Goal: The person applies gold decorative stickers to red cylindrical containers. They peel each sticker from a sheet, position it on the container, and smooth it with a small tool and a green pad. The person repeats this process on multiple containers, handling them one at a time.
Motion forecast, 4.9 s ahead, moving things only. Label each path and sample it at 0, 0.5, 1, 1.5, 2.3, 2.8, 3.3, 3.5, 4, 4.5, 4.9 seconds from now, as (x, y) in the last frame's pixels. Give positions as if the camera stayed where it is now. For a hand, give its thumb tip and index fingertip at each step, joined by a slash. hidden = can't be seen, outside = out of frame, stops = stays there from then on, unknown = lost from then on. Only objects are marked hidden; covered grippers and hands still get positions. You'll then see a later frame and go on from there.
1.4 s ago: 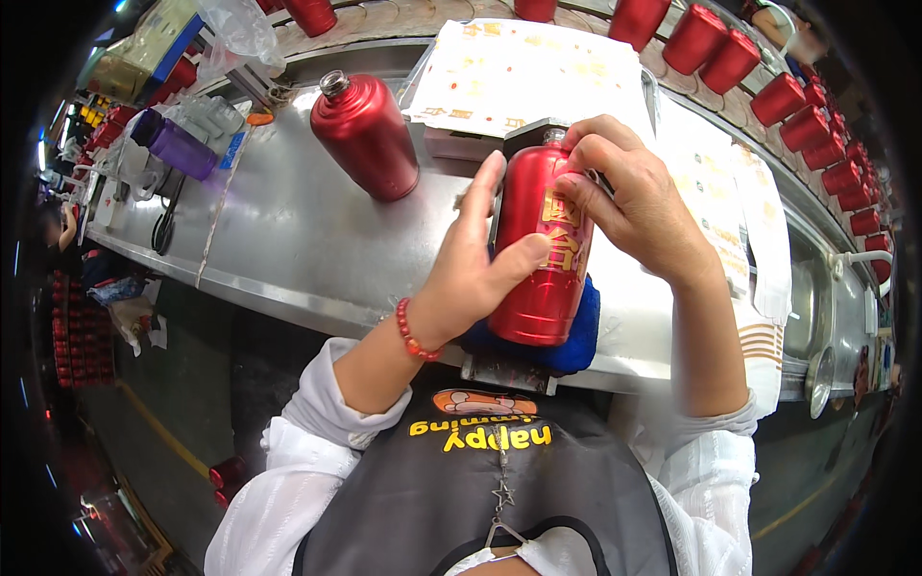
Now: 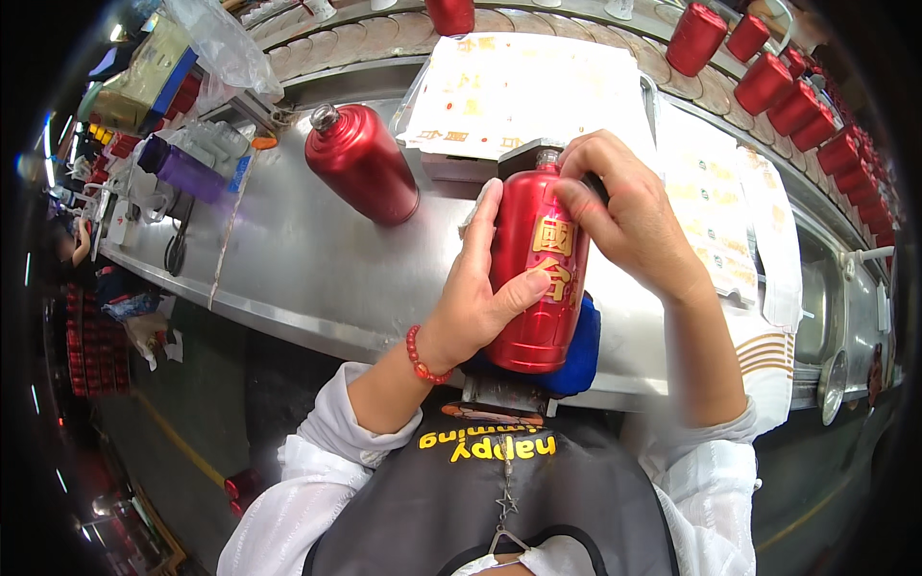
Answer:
green scraper pad: (595, 187) (603, 238) (600, 236) (600, 236) (587, 137) (628, 261) (626, 250) (622, 242) (610, 230) (627, 224) (606, 213)
left hand: (544, 274)/(497, 191) (529, 253)/(500, 189) (535, 189)/(520, 169) (558, 238)/(566, 188) (518, 263)/(532, 215) (549, 185)/(538, 167) (545, 190)/(541, 167) (536, 187)/(536, 168) (553, 206)/(543, 173) (550, 197)/(543, 168) (538, 195)/(534, 166)
right hand: (564, 191)/(576, 178) (567, 235)/(586, 184) (561, 238)/(587, 187) (560, 240)/(586, 188) (575, 163)/(584, 145) (624, 235)/(625, 236) (625, 218)/(620, 224) (620, 207)/(616, 215) (599, 193)/(599, 202) (625, 202)/(619, 186) (602, 245)/(568, 198)

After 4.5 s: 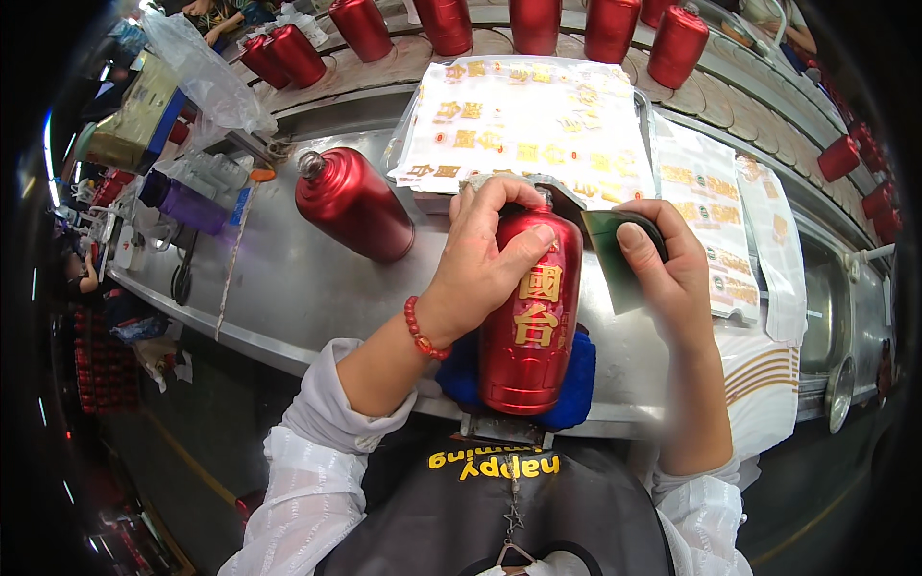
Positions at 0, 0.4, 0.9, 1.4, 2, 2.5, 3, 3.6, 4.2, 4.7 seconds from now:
gold Chinese character sticker: (539, 302) (538, 302) (537, 304) (536, 307) (541, 296) (541, 283) (547, 278) (534, 284) (518, 292) (529, 305)
green scraper pad: (619, 256) (597, 246) (603, 258) (526, 279) (586, 319) (572, 306) (555, 290) (573, 360) hidden hidden
left hand: (540, 232)/(533, 201) (528, 229)/(525, 198) (548, 283)/(575, 239) (492, 358)/(506, 280) (516, 371)/(536, 290) (530, 391)/(476, 298) (531, 384)/(481, 291) (516, 414)/(529, 314) (533, 430)/(555, 377) (550, 337)/(572, 288)
right hand: (616, 234)/(611, 217) (595, 276)/(556, 234) (600, 270)/(593, 218) (559, 302)/(556, 286) (586, 293)/(587, 291) (548, 369)/(543, 359) (570, 324)/(566, 307) (569, 356)/(581, 338) (723, 188)/(737, 189) (735, 164)/(747, 163)

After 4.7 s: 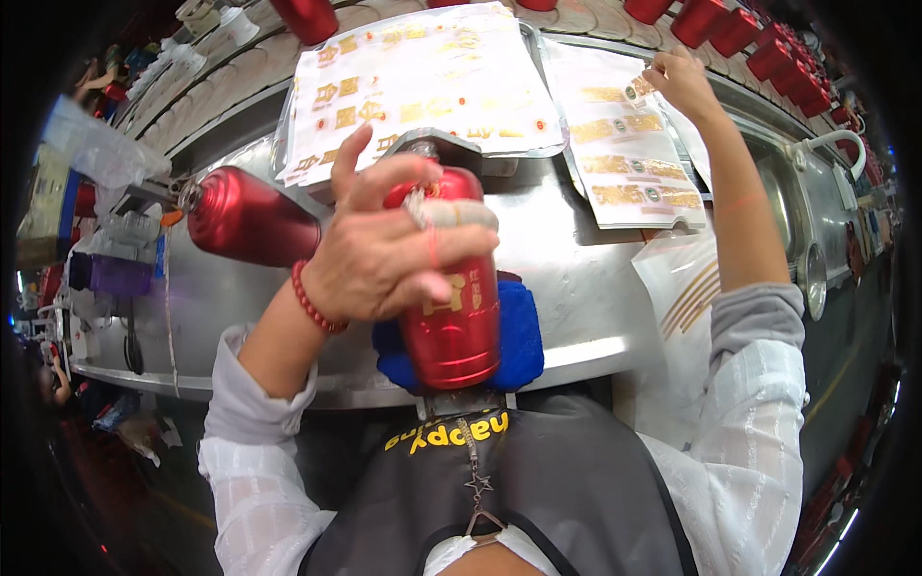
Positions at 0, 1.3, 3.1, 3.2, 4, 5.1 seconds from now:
gold Chinese character sticker: (439, 271) (443, 245) (438, 250) stops
gold dragon band sticker: (631, 92) (469, 313) (459, 315) stops
left hand: (463, 301)/(482, 239) (411, 319)/(397, 323) (440, 343)/(387, 252) (442, 347)/(388, 253) (431, 365)/(386, 286) (416, 376)/(433, 364)
right hand: (646, 73)/(658, 70) (546, 292)/(568, 295) (496, 338)/(485, 289) (496, 338)/(487, 288) (500, 329)/(487, 284) (558, 331)/(523, 315)

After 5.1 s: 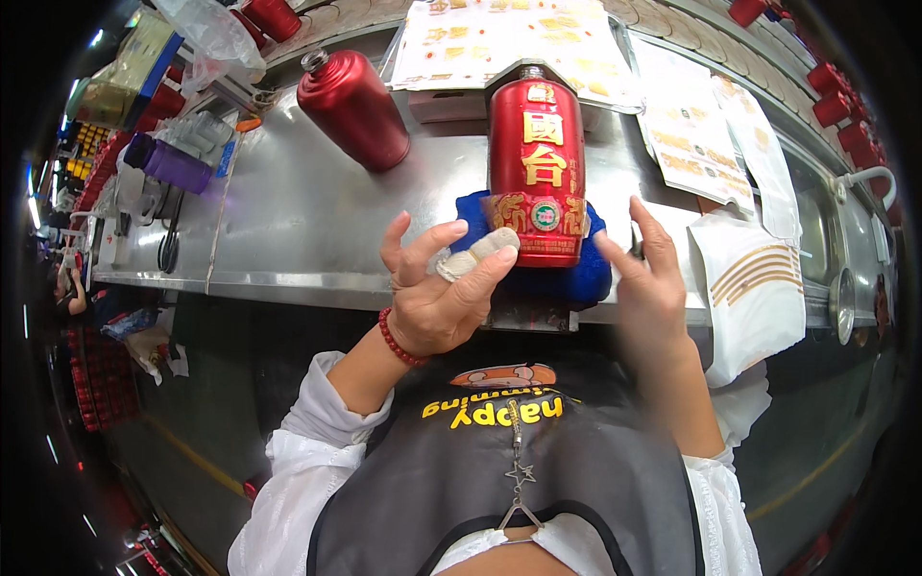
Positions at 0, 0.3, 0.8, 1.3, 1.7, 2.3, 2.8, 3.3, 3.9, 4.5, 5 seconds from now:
gold Chinese character sticker: (543, 145) (541, 144) (502, 149) (500, 149) (542, 148) (574, 148) hidden hidden hidden (557, 145) (552, 147)
green scraper pad: hidden (599, 232) (607, 228) (614, 224) (531, 272) (598, 235) (586, 231) (612, 210) (549, 219) (604, 228) (601, 238)
gold dragon band sticker: (543, 216) (540, 215) (515, 215) (512, 216) (540, 217) (544, 213) (542, 215) (564, 213) (561, 214) (557, 215) hidden
left hand: (485, 279)/(514, 253) (547, 260)/(531, 166) (543, 271)/(483, 175) (527, 261)/(489, 171) (531, 261)/(486, 153) (508, 212)/(482, 140) (540, 276)/(504, 159) (536, 203)/(488, 133) (510, 226)/(487, 145) (541, 264)/(488, 173) (542, 299)/(573, 225)
right hand: (624, 267)/(600, 233) (610, 208)/(616, 178) (635, 242)/(627, 198) (621, 200)/(621, 192) (546, 310)/(532, 291) (613, 213)/(604, 199) (600, 210)/(596, 182) (624, 185)/(619, 158) (553, 195)/(555, 166) (604, 203)/(603, 191) (606, 213)/(603, 204)

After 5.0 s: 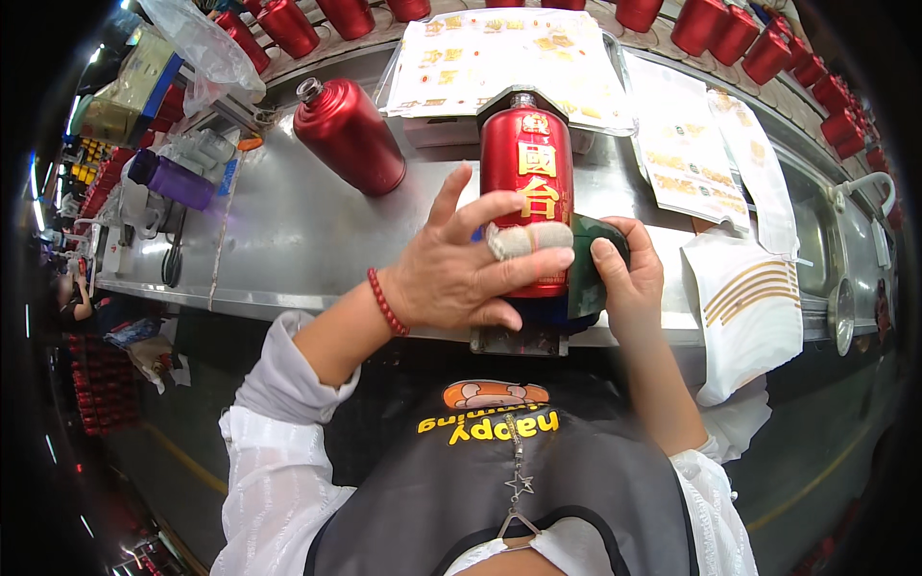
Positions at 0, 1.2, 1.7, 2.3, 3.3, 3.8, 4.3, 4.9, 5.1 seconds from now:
red cylindrical bottle: (526, 194) (529, 195) (516, 199) (506, 198) (500, 191) (499, 191) (524, 193) stops
gold Chinese character sticker: (537, 177) (538, 171) (500, 175) (482, 168) (471, 155) (473, 154) (531, 169) stops
green scraper pad: (591, 264) (590, 253) (576, 256) (665, 270) hidden hidden (787, 306) hidden hidden
gold dragon band sticker: hidden (537, 247) (502, 243) (490, 237) (483, 221) (483, 221) (543, 242) stops
thin gold strip sticker: hidden hidden hidden hidden (751, 300) (746, 300) (764, 300) (774, 302) (777, 300)
left hand: (529, 327)/(561, 253) (530, 302)/(534, 196) (522, 296)/(467, 195) (514, 287)/(452, 188) (500, 277)/(443, 189) (498, 279)/(442, 189) (644, 355)/(669, 281) (754, 319)/(749, 307) (730, 319)/(734, 304)
right hand: (596, 238)/(594, 228) (598, 229)/(593, 214) (577, 231)/(575, 218) (676, 249)/(682, 234) (758, 317)/(756, 291) (744, 303)/(748, 301) (766, 291)/(769, 289) (788, 300)/(789, 298) (805, 300)/(804, 297)

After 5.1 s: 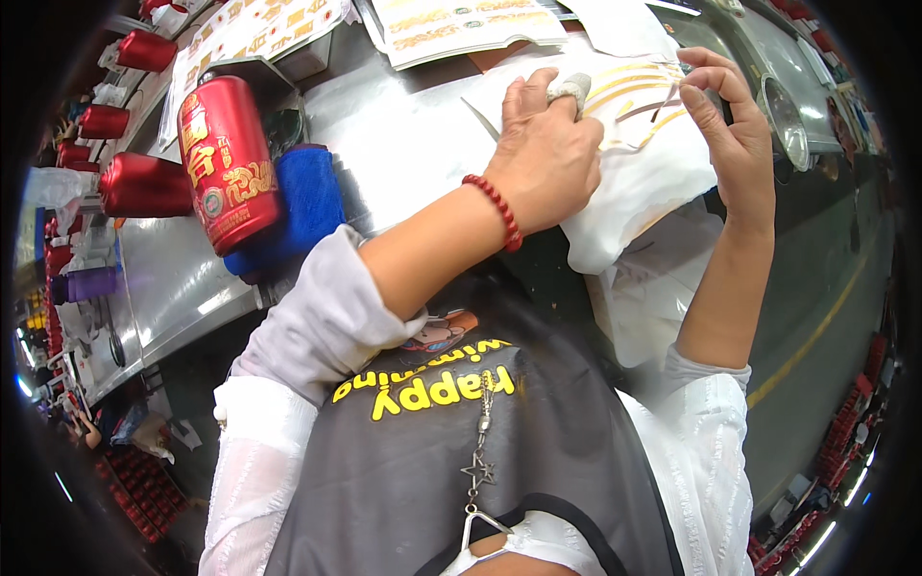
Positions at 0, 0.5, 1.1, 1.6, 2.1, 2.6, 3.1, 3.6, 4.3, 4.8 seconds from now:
gold Chinese character sticker: (199, 144) (199, 144) (199, 144) (199, 144) (204, 143) (244, 115) stops
gold dragon band sticker: (220, 197) (220, 197) (220, 197) (220, 197) (233, 195) (259, 181) stops
thin gold strip sticker: (643, 108) (571, 112) (275, 235) (263, 240) (249, 260) (263, 230) (239, 242) (246, 234) stops
left hand: (588, 158)/(588, 137) (544, 124)/(531, 118) (245, 255)/(255, 248) (224, 270)/(229, 268) (233, 279)/(237, 269) (264, 243)/(194, 196) (226, 254)/(230, 250) (238, 245)/(236, 243) (233, 244)/(230, 244) (236, 244)/(231, 249)
right hand: (686, 91)/(685, 90) (594, 105)/(599, 98) (298, 238)/(312, 218) (326, 215)/(323, 210) (267, 259)/(271, 247) (285, 239)/(282, 230) (260, 230)/(264, 218) (263, 223)/(271, 211) (260, 223)/(270, 213) (266, 222)/(280, 208)

